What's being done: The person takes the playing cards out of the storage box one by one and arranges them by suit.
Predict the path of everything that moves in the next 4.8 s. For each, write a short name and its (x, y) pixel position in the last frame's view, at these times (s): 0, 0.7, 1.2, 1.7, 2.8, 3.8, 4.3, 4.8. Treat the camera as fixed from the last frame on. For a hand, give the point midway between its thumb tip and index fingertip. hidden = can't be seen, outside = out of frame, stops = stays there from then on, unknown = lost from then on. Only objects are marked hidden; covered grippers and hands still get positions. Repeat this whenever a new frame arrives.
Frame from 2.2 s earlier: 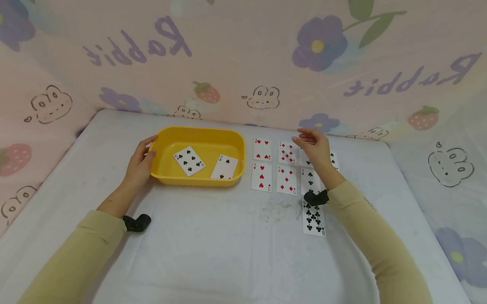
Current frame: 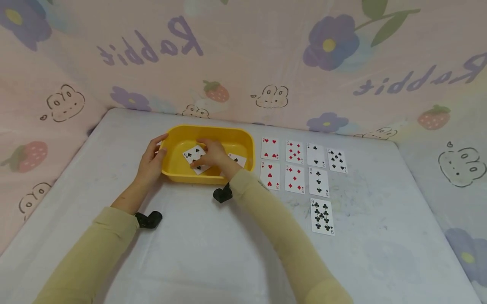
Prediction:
six of spades playing card: (198, 160) (204, 160) (210, 152) (219, 139) (274, 154) (331, 176) (344, 184) (343, 186)
right hand: (194, 152) (204, 156) (215, 140) (229, 129) (284, 144) (341, 166) (354, 174) (353, 178)

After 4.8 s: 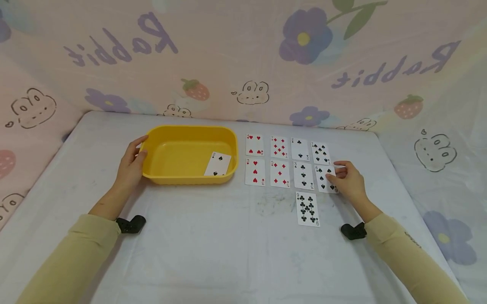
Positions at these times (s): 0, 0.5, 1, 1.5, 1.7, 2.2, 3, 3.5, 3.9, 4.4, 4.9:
two of spades playing card: (218, 165) (218, 165) (218, 165) (218, 165) (218, 165) (218, 165) (210, 165) (206, 165) (203, 163) (199, 154) (214, 152)
right hand: (335, 170) (323, 160) (287, 150) (254, 143) (240, 140) (214, 141) (206, 156) (204, 162) (206, 158) (204, 141) (221, 138)

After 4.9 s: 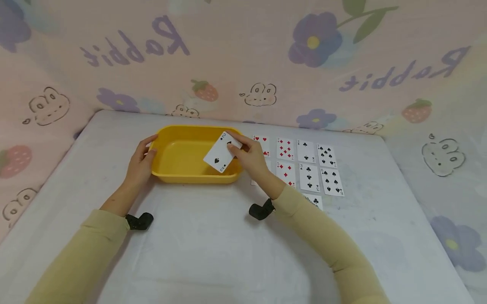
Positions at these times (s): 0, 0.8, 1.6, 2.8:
two of spades playing card: (223, 152) (269, 166) (317, 189) (340, 211)
right hand: (229, 139) (277, 152) (320, 175) (343, 201)

